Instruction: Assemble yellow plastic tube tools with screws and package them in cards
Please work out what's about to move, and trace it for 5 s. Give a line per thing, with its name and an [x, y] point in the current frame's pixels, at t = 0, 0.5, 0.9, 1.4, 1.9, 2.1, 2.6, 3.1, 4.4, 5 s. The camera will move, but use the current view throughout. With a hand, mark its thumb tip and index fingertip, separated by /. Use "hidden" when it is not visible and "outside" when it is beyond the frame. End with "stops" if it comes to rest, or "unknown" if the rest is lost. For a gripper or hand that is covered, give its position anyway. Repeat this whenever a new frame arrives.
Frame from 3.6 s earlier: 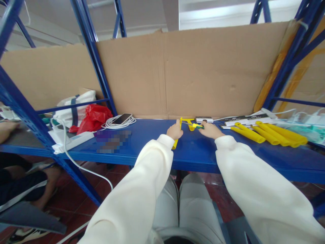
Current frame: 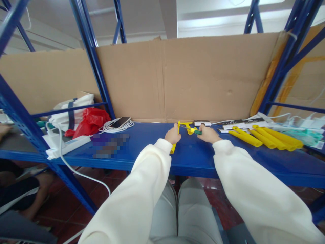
green and yellow screwdriver: [195, 131] [195, 131] [195, 131] [195, 130] [196, 131] [195, 134] [190, 139] stops
left hand: [178, 134]/[178, 127] [178, 135]/[178, 128] [178, 134]/[178, 128] [178, 134]/[178, 128] [178, 135]/[178, 127] [178, 135]/[178, 127] [178, 135]/[180, 128] [178, 136]/[180, 128] [177, 134]/[176, 127] [178, 128]/[176, 120]
right hand: [199, 135]/[198, 130] [199, 135]/[198, 130] [199, 134]/[198, 130] [199, 134]/[198, 129] [200, 135]/[198, 130] [199, 137]/[198, 134] [191, 136]/[187, 136] [182, 126]/[179, 127] [209, 132]/[208, 132] [212, 126]/[210, 124]

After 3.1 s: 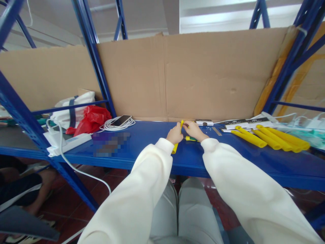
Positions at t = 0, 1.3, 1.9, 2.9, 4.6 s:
yellow T-shaped scraper: [177, 140] [176, 138] [175, 135] [202, 132] [179, 137]
left hand: [179, 135]/[182, 127] [178, 133]/[178, 126] [180, 127]/[177, 119] [207, 126]/[211, 123] [189, 130]/[188, 120]
right hand: [183, 125]/[181, 126] [211, 131]/[210, 131] [214, 126]/[212, 123] [218, 126]/[215, 125] [217, 129]/[220, 129]

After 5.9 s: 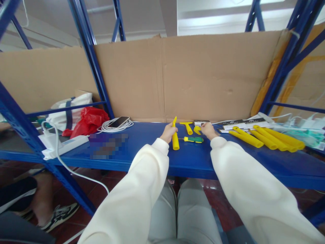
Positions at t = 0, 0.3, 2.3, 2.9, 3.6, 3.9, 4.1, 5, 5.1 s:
yellow T-shaped scraper: [175, 136] [176, 136] [184, 128] stops
yellow T-shaped scraper: [246, 136] [246, 136] [245, 134] [246, 130] [183, 117] [185, 126] [185, 126] [184, 129] [181, 128]
black and white packaging card: [233, 126] [233, 126] [233, 126] [226, 119] [175, 112] [180, 120] [180, 120] [182, 121] [181, 124]
left hand: [178, 131]/[178, 125] [177, 131]/[179, 125] [181, 121]/[178, 116] [177, 129]/[178, 122] [170, 114]/[161, 111] [172, 121]/[172, 123] [174, 122]/[174, 123] [176, 115]/[179, 118] [171, 113]/[174, 118]
right hand: [202, 129]/[199, 129] [198, 125]/[197, 127] [238, 139]/[239, 137] [242, 127]/[241, 128] [187, 123]/[187, 120] [187, 130]/[185, 126] [187, 130]/[186, 125] [185, 122]/[185, 125] [185, 121]/[188, 127]

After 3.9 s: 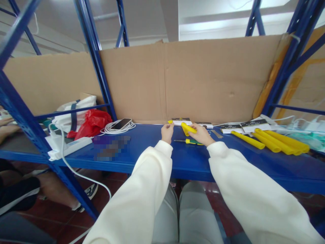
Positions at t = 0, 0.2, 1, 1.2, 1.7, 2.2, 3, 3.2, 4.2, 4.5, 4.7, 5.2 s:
green and yellow screwdriver: [192, 142] [192, 142] [192, 142] [192, 142] [192, 142] [192, 142] [192, 142] [193, 142] [199, 127] stops
yellow T-shaped scraper: [187, 128] [187, 129] [186, 131] [183, 130] [173, 133] [177, 134] [177, 136] stops
black and white packaging card: [182, 122] [182, 123] [184, 123] [182, 126] [205, 123] [203, 125] stops
left hand: [174, 123]/[174, 125] [176, 124]/[175, 125] [177, 117]/[180, 121] [173, 116]/[175, 120] [173, 126]/[167, 122] [178, 128]/[178, 124] [180, 128]/[180, 130] stops
right hand: [189, 133]/[187, 128] [189, 133]/[187, 128] [187, 125]/[187, 127] [187, 124]/[190, 129] [210, 121]/[213, 120] [205, 121]/[208, 120] [198, 141]/[199, 139] [198, 145]/[198, 142] [199, 119]/[205, 125] stops

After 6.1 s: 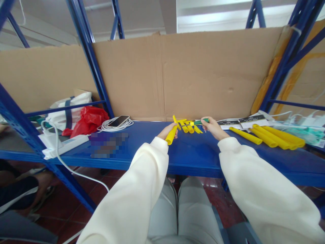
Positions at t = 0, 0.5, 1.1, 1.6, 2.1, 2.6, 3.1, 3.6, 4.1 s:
green and yellow screwdriver: [197, 123] [197, 128] stops
right hand: [197, 118]/[201, 120] [197, 129]/[197, 128] [200, 132]/[200, 131] [201, 131]/[200, 129] stops

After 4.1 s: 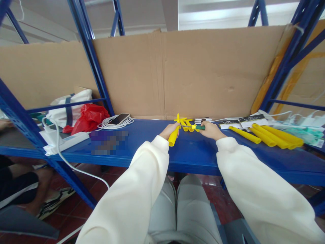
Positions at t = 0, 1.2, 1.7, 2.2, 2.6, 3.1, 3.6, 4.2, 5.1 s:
green and yellow screwdriver: [197, 127] [197, 126] [197, 127] [197, 127] [198, 128] [198, 129] [195, 136] [203, 136] [203, 136]
yellow T-shaped scraper: [175, 134] [175, 133] [175, 133] [175, 133] [175, 134] [174, 133] [172, 130] [172, 130] [195, 127]
left hand: [179, 124]/[181, 128] [179, 124]/[181, 128] [180, 124]/[182, 128] [179, 124]/[181, 128] [179, 123]/[181, 128] [178, 123]/[181, 126] [172, 120]/[175, 122] [173, 119]/[174, 122] [200, 118]/[201, 121]
right hand: [200, 130]/[199, 127] [201, 129]/[199, 127] [202, 130]/[200, 128] [202, 130]/[199, 128] [203, 130]/[200, 126] [203, 132]/[200, 129] [195, 137]/[190, 135] [177, 132]/[175, 134] [210, 126]/[208, 126]

